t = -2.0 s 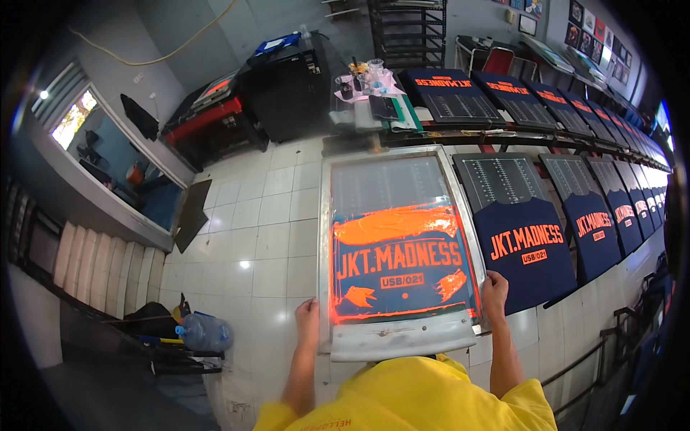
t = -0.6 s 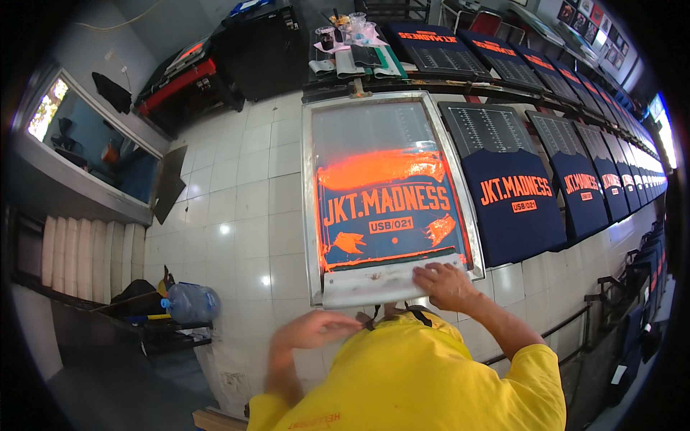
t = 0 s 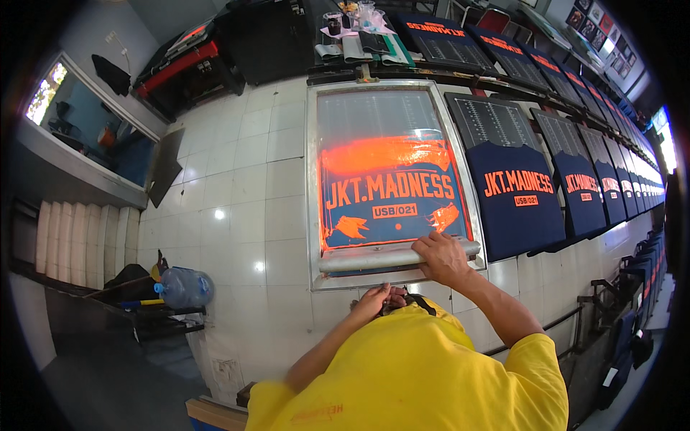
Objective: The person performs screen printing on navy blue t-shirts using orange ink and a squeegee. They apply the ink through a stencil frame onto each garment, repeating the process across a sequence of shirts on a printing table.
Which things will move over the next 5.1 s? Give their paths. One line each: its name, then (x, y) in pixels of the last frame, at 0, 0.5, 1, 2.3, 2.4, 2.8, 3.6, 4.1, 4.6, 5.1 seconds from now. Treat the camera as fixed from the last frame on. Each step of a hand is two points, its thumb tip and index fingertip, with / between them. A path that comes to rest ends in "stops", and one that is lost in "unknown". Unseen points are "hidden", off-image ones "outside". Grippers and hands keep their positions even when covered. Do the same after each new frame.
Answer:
metal-handled squeegee: (397, 256) (400, 269) (399, 265) (394, 259) (393, 259) (393, 261) (393, 264) (401, 266) (403, 261) (396, 226)
left hand: (388, 282)/(403, 293) (390, 289)/(396, 302) (391, 286)/(401, 297) (334, 273)/(340, 263) (332, 273)/(338, 262) (332, 272)/(338, 262) (334, 272)/(340, 261) (347, 269)/(354, 259) (344, 268)/(352, 255) (339, 235)/(347, 221)
right hand: (425, 263)/(421, 253) (428, 270)/(424, 263) (426, 264)/(424, 259) (463, 256)/(457, 247) (463, 260)/(457, 248) (460, 258)/(456, 251) (461, 260)/(458, 256) (471, 259)/(467, 253) (471, 254)/(468, 246) (461, 214)/(457, 204)

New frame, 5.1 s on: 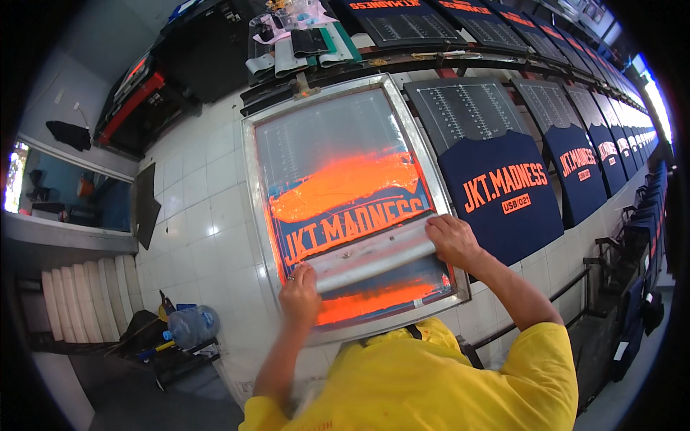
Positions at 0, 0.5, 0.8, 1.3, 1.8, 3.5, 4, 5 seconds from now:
metal-handled squeegee: (370, 254) (350, 195) (366, 249) (378, 293) (355, 219) (373, 293) (377, 299) (377, 299)
left hand: (306, 285)/(311, 271) (287, 234)/(290, 224) (293, 292)/(296, 278) (304, 318)/(309, 309) (281, 245)/(285, 230) (312, 335)/(314, 318) (298, 324)/(282, 308) (273, 300)/(277, 302)
right hand: (438, 238)/(432, 228) (416, 178)/(411, 171) (436, 246)/(430, 242) (437, 284)/(431, 278) (415, 205)/(411, 200) (429, 312)/(430, 291) (461, 270)/(466, 253) (459, 250)/(456, 242)

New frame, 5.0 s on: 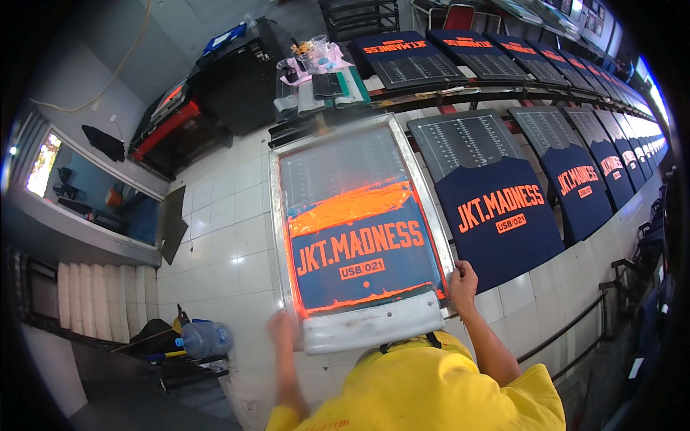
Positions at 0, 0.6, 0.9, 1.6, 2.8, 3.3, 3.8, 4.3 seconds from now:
aluminium screen printing frame: (356, 224) (361, 224) (393, 222) (483, 196) (477, 195) (474, 191) stops
left hand: (284, 310)/(288, 314) (287, 316)/(290, 323) (327, 327)/(334, 329) (437, 282)/(434, 283) (431, 277)/(426, 278) (429, 273)/(424, 277) stops
right hand: (457, 270)/(454, 263) (466, 269)/(462, 261) (503, 258)/(497, 250) (568, 234)/(562, 227) (559, 229)/(554, 223) (558, 224)/(553, 218) stops

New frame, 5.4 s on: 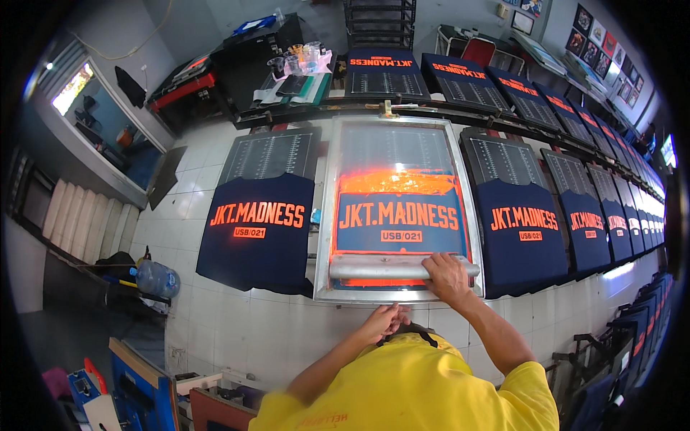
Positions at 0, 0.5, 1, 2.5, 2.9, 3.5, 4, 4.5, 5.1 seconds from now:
metal-handled squeegee: (400, 268) (400, 204) (402, 186) (413, 272) (411, 294) (413, 283) (411, 281) (414, 291) (413, 284)
left hand: (397, 303)/(408, 311) (395, 309)/(400, 320) (394, 305)/(397, 318) (391, 308)/(391, 313) (392, 311)/(392, 315) (391, 307)/(394, 313) (355, 287)/(362, 270) (347, 298)/(357, 284) (348, 290)/(358, 278)
right hand: (427, 278)/(428, 266) (423, 214)/(422, 205) (426, 194)/(424, 188) (438, 283)/(438, 275) (435, 303)/(437, 296) (438, 289)/(438, 286) (447, 281)/(444, 271) (469, 302)/(467, 292) (469, 293)/(468, 280)

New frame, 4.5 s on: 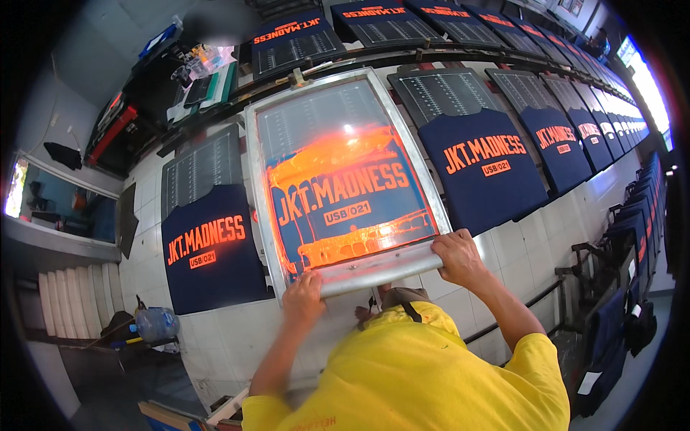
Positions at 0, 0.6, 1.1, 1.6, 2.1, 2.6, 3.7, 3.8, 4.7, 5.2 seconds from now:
metal-handled squeegee: (376, 268) (373, 263) (363, 225) (342, 170) (361, 267) (351, 229) (339, 173) (344, 194) (362, 272) (535, 212)
left hand: (313, 293)/(317, 277) (311, 286)/(315, 271) (300, 242)/(304, 230) (284, 196)/(286, 187) (291, 287)/(297, 275) (284, 245)/(288, 233) (264, 201)/(269, 185) (270, 223)/(275, 206) (314, 304)/(313, 282) (270, 275)/(270, 274)
right hand: (443, 261)/(438, 251) (440, 251)/(435, 239) (428, 209)/(418, 192) (402, 149)/(398, 143) (425, 249)/(418, 238) (412, 213)/(405, 202) (410, 154)/(404, 146) (420, 179)/(412, 169) (419, 275)/(424, 247) (445, 216)/(441, 212)

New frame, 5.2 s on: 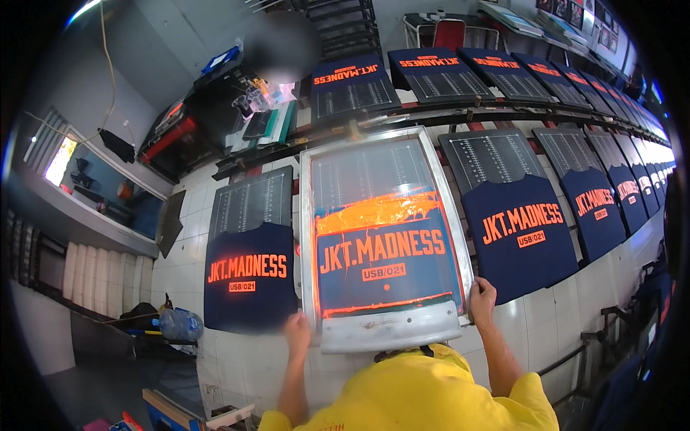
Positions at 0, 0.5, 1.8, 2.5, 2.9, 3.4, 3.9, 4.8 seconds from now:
aluminium screen printing frame: (381, 228) (379, 229) (446, 219) (520, 213) (516, 211) (511, 208) stops
left hand: (302, 314)/(303, 313) (298, 310)/(299, 314) (359, 311)/(359, 311) (464, 290)/(459, 291) (458, 290)/(453, 290) (453, 286)/(449, 287) (446, 287)/(442, 287) (456, 279)/(449, 284)
right hand: (475, 283)/(472, 279) (472, 282)/(469, 281) (535, 260)/(530, 262) (582, 248)/(578, 254) (577, 245)/(575, 254) (574, 241)/(571, 249) (571, 244)/(567, 247) (572, 239)/(568, 236)

